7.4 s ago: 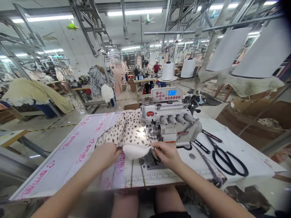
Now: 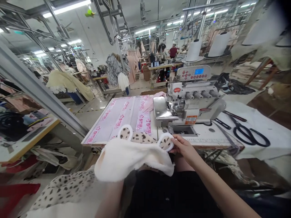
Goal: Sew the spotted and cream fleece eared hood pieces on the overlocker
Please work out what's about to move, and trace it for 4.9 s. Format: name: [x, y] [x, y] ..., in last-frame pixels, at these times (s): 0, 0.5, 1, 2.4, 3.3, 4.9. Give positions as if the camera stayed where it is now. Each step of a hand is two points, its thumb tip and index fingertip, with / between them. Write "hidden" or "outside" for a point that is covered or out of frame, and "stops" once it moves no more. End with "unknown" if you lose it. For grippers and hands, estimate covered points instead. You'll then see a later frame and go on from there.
spotted and cream fleece eared hood: [134, 153] [146, 162] [153, 164] [143, 160] [141, 165] [160, 131]
right hand: [171, 138]/[168, 138] [152, 134]/[152, 138] [150, 136]/[152, 140] [167, 155]/[165, 153] unknown

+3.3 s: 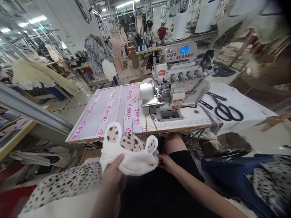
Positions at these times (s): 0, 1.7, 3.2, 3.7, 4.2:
spotted and cream fleece eared hood: [130, 154] [145, 119] [149, 119] [150, 126] [150, 126]
large black scissors: [225, 110] [225, 110] [221, 106] [212, 94] [218, 93]
left hand: [121, 154]/[115, 144] [132, 92]/[132, 91] [154, 108]/[156, 99] [153, 109]/[156, 100] [157, 103]/[158, 99]

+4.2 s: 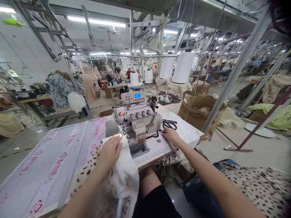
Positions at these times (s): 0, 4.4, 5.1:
spotted and cream fleece eared hood: [114, 176] [118, 189] outside
left hand: [121, 144]/[122, 139] [32, 192]/[35, 186] [23, 170]/[47, 157]
right hand: [162, 133]/[164, 132] [182, 113]/[179, 112] outside

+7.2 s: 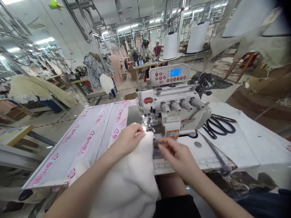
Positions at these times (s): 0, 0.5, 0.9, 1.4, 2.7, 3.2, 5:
spotted and cream fleece eared hood: [130, 179] [128, 184] [128, 178] [129, 177] [132, 171] [130, 170] [120, 153]
left hand: [143, 133]/[142, 135] [143, 133]/[143, 135] [141, 129]/[143, 131] [140, 128]/[142, 128] [137, 113]/[137, 114] [130, 147]/[129, 134] [120, 138]/[122, 131]
right hand: [160, 148]/[157, 145] [153, 136]/[154, 138] [154, 130]/[155, 132] [154, 149]/[153, 150] [153, 155]/[154, 166] [153, 176]/[160, 183] unknown

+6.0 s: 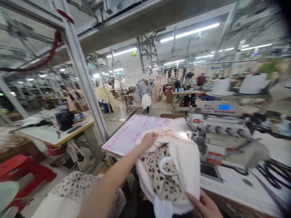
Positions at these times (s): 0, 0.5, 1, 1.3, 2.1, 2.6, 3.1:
spotted and cream fleece eared hood: [169, 167] [168, 162] [171, 163] [164, 155] [174, 158] stops
left hand: [158, 135]/[158, 137] [143, 167]/[141, 162] [157, 151]/[161, 148] [169, 175]/[169, 176] [182, 190]/[186, 191] [184, 192]/[189, 193] [184, 192]/[186, 192]
right hand: [191, 193]/[187, 189] [183, 201]/[178, 191] [183, 204]/[178, 204] [166, 181]/[163, 177] [188, 198]/[184, 201] [188, 196]/[184, 198] [195, 202]/[186, 196]

